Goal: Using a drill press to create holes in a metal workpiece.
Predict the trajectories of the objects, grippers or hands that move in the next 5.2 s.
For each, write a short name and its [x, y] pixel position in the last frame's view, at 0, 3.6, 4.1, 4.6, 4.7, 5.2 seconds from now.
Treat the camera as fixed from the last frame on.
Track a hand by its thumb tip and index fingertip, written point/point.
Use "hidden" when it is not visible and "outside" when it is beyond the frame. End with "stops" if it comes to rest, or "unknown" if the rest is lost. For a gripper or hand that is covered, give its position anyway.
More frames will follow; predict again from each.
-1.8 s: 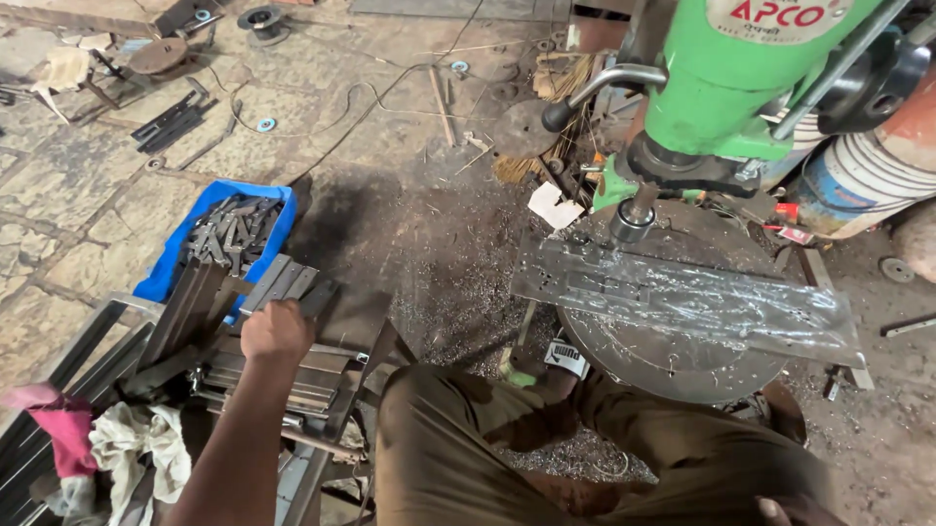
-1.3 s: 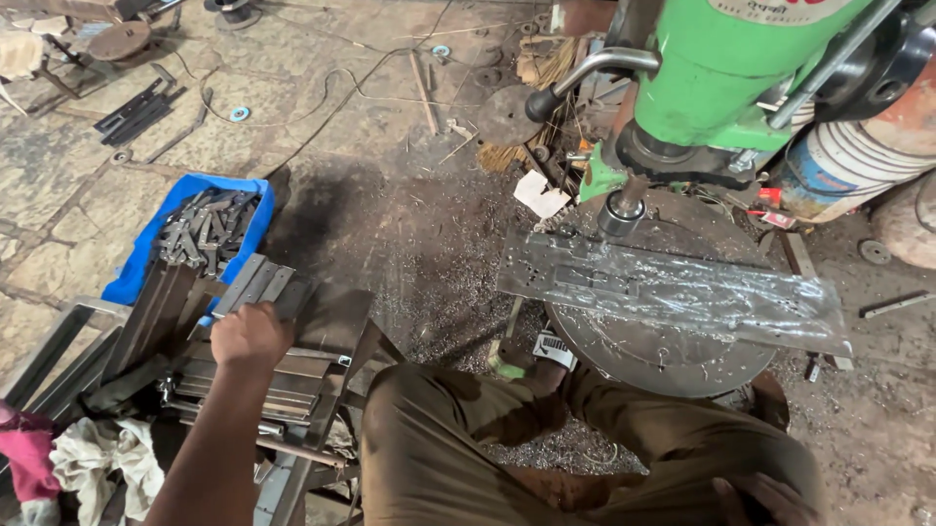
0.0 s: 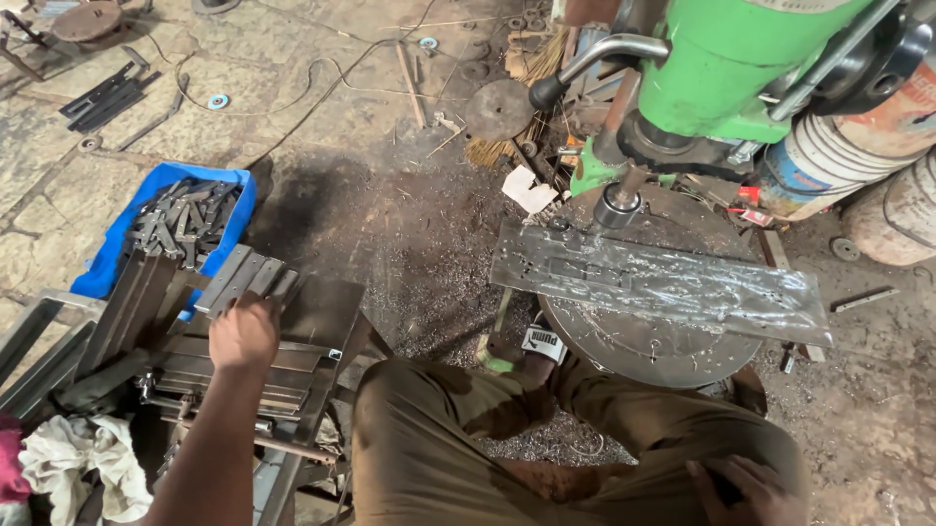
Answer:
flat grey steel bar: hidden hidden [175, 451] [165, 474] [155, 484] [270, 453]
left hand: [277, 307]/[270, 308] [177, 476]/[175, 480] [192, 481]/[178, 479] [184, 476]/[177, 492] [188, 488]/[170, 500] [240, 449]/[261, 440]

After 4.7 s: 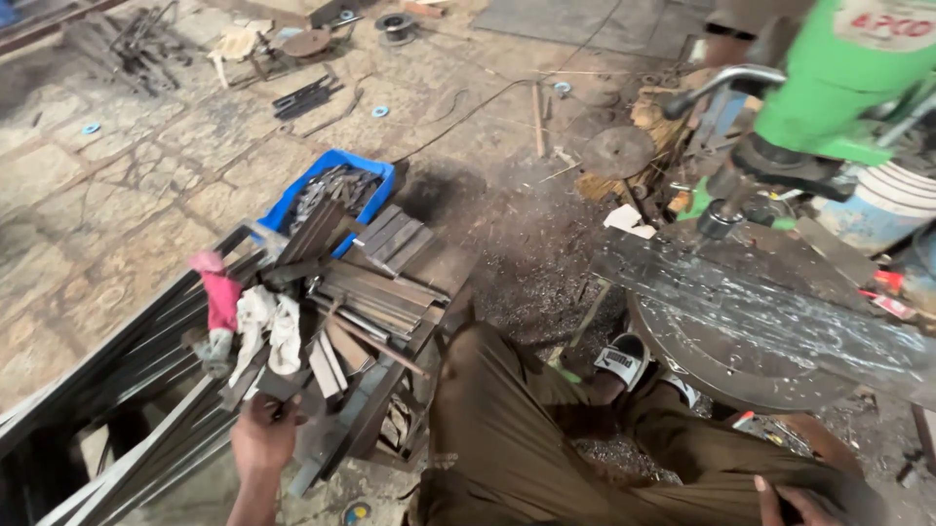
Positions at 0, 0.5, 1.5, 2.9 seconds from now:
flat grey steel bar: [279, 386] [375, 380] hidden [483, 422]
left hand: [301, 396]/[285, 402] [357, 368]/[370, 369] unknown

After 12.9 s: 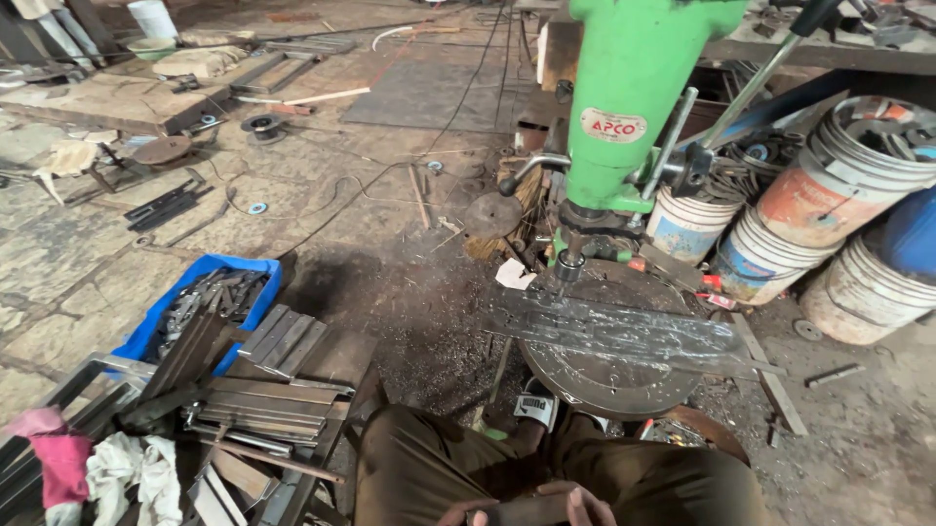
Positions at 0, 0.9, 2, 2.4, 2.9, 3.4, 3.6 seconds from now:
flat grey steel bar: [524, 511] [513, 507] [510, 508] [514, 511] [514, 508] [493, 496] [471, 485]
left hand: [494, 508]/[504, 500] [471, 497]/[482, 496] [466, 502]/[479, 500] [467, 501]/[477, 500] [466, 504]/[477, 500] [439, 496]/[455, 495] [422, 497]/[437, 491]
right hand: [578, 487]/[550, 496] [552, 493]/[540, 492] [558, 489]/[544, 493] [560, 494]/[549, 493] [562, 486]/[543, 487] stops

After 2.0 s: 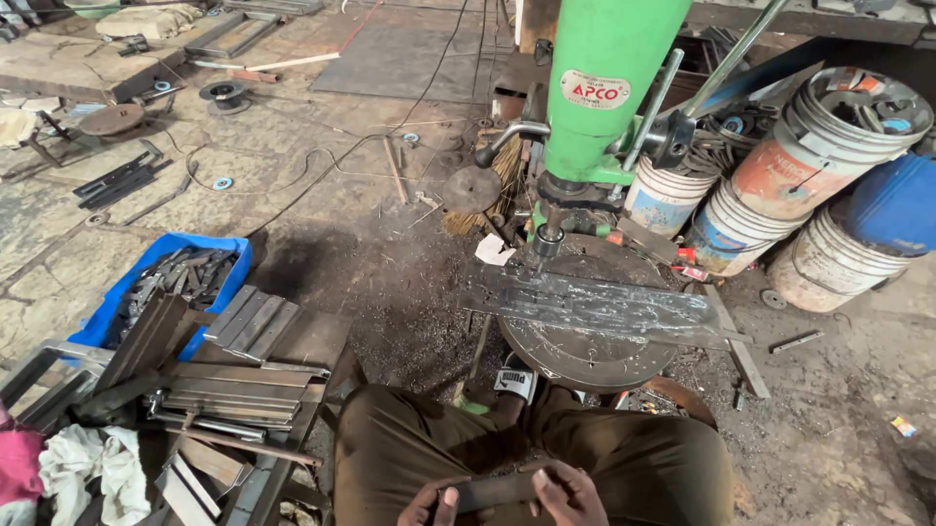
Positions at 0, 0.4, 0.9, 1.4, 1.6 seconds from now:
flat grey steel bar: [494, 491] [498, 493] [498, 491] [478, 479] [455, 469]
left hand: [450, 486]/[463, 483] [451, 484]/[461, 483] [450, 488]/[461, 483] [422, 481]/[439, 479] [405, 482]/[421, 475]

